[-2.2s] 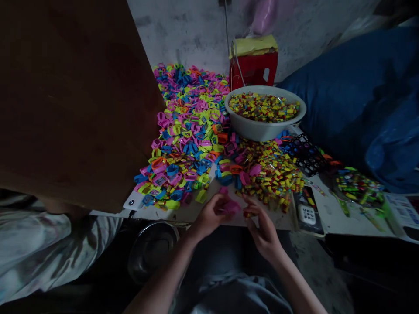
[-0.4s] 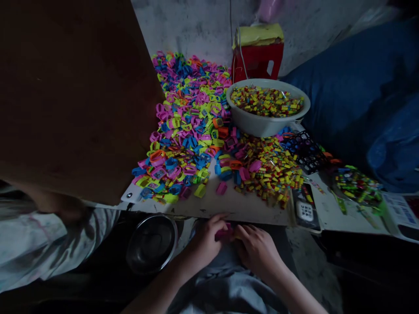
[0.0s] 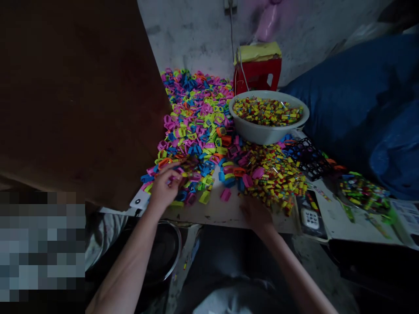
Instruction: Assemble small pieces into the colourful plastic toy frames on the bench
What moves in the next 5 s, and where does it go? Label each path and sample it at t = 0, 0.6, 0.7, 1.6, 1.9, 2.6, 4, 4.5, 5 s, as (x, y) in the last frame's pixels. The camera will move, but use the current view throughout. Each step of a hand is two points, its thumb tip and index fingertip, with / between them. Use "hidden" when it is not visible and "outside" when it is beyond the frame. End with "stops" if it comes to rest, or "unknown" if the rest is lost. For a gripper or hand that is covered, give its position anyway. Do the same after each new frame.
blue plastic toy frame: hidden hidden (215, 174) (241, 227) (241, 230) hidden (231, 225) (232, 229) (227, 236)
small yellow and red piece: hidden hidden hidden hidden hidden hidden (257, 228) (249, 227) (246, 241)
left hand: (180, 175)/(180, 181) (214, 176)/(212, 174) (222, 179)/(222, 179) (231, 224)/(232, 230) (237, 231)/(227, 234) (237, 244)/(237, 246) (248, 241)/(239, 212) (244, 240)/(236, 225) (240, 242)/(236, 239)
right hand: (244, 204)/(243, 196) (245, 203)/(244, 194) (245, 206)/(244, 197) (249, 223)/(255, 234) (247, 231)/(256, 237) (237, 236)/(239, 249) (256, 233)/(251, 227) (249, 231)/(245, 226) (241, 248)/(242, 247)

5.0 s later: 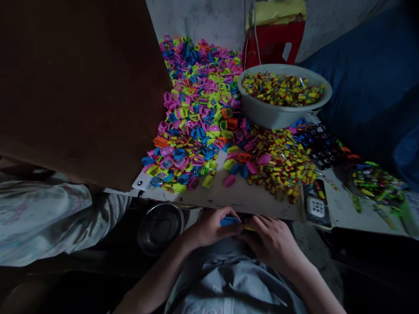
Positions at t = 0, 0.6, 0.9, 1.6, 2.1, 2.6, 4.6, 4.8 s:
blue plastic toy frame: (229, 222) (164, 158) (153, 150) hidden hidden hidden hidden hidden
pink plastic toy frame: (229, 181) (229, 181) (229, 181) (232, 183) (239, 201) (241, 204) hidden hidden
left hand: (243, 228)/(239, 224) (176, 159)/(169, 154) (161, 148)/(158, 143) (234, 187)/(233, 186) (246, 212)/(239, 194) (248, 217)/(239, 198) (221, 140)/(216, 139) (226, 155)/(224, 156)
right hand: (243, 233)/(244, 232) (241, 195)/(240, 184) (246, 196)/(244, 185) (246, 201)/(242, 200) (258, 207)/(255, 202) (260, 211)/(258, 207) (255, 203)/(249, 199) (255, 202)/(251, 197)

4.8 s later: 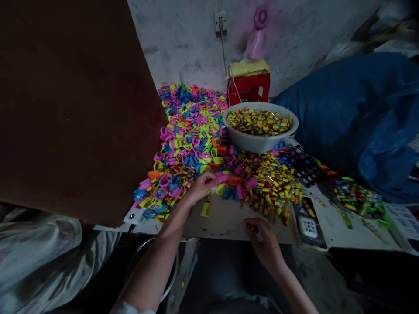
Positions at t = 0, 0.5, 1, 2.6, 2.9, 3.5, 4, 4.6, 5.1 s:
pink plastic toy frame: (221, 178) (228, 226) (232, 233) hidden hidden hidden hidden hidden hidden
yellow plastic toy frame: hidden hidden hidden hidden hidden (228, 171) (232, 232) (232, 236) (233, 238)
small yellow and red piece: hidden hidden hidden hidden (239, 219) (250, 221) (239, 248) (249, 239) (249, 238)
left hand: (219, 181)/(217, 181) (228, 226)/(231, 214) (242, 245)/(238, 223) (167, 174)/(161, 166) (202, 168)/(201, 163) (227, 181)/(226, 177) (228, 231)/(230, 221) (244, 248)/(238, 226) (245, 248)/(240, 225)
right hand: (249, 227)/(246, 222) (244, 251)/(240, 245) (251, 244)/(249, 237) unknown

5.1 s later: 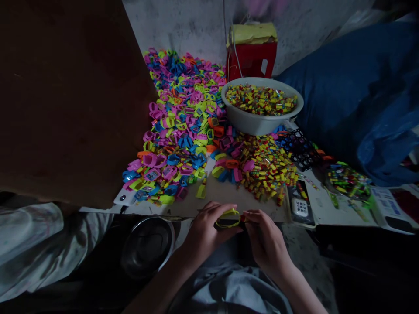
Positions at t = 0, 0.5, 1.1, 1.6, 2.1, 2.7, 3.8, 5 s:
yellow plastic toy frame: (228, 219) (223, 225) (163, 168) hidden hidden hidden hidden hidden
small yellow and red piece: (245, 219) (240, 231) hidden hidden hidden hidden hidden hidden
yellow plastic toy frame: hidden hidden hidden hidden hidden (235, 207) (229, 218) (178, 174)
small yellow and red piece: hidden hidden hidden hidden hidden (248, 199) (249, 221) hidden
left hand: (241, 228)/(237, 207) (234, 233)/(232, 221) (175, 167)/(168, 160) (178, 144)/(173, 143) unknown
right hand: (250, 224)/(243, 220) (236, 235)/(238, 238) (257, 204)/(256, 197) (258, 203)/(257, 201) (248, 205)/(246, 200) (251, 207)/(248, 206) (250, 225)/(246, 219) (253, 204)/(248, 197)

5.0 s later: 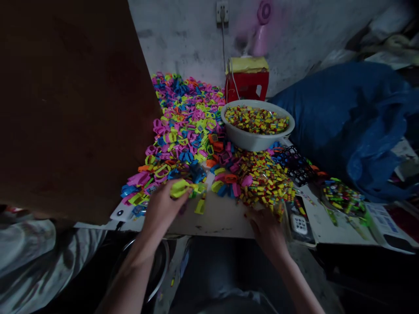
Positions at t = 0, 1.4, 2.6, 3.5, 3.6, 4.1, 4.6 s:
pink plastic toy frame: hidden (236, 201) (232, 226) (226, 235) (226, 236) (229, 228) (229, 230)
small yellow and red piece: hidden (255, 224) (250, 230) (241, 244) (242, 245) (247, 230) (245, 231)
left hand: (190, 190)/(184, 183) (239, 206)/(232, 191) (243, 236)/(237, 218) unknown
right hand: (253, 220)/(248, 212) (256, 228)/(249, 222) (254, 232)/(245, 228) (234, 251)/(236, 246) (234, 249)/(237, 246) (241, 234)/(245, 234) (239, 239)/(241, 230)

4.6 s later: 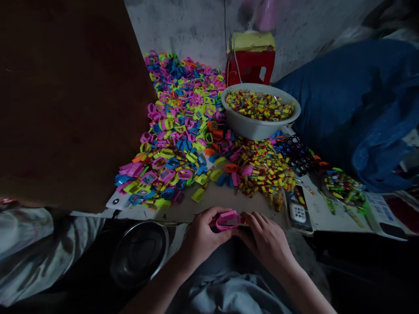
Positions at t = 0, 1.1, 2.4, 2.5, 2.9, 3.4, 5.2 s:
blue plastic toy frame: hidden hidden (221, 204) (224, 207) (223, 211) (222, 215) hidden
left hand: (238, 230)/(232, 213) (191, 163)/(191, 159) (223, 200)/(223, 193) (225, 201)/(225, 197) (235, 220)/(229, 197) (235, 225)/(229, 203) (189, 138)/(186, 129)
right hand: (238, 229)/(240, 219) (243, 195)/(239, 193) (229, 226)/(222, 220) (228, 229)/(222, 223) (246, 217)/(239, 207) (241, 220)/(235, 217) (247, 205)/(246, 199)

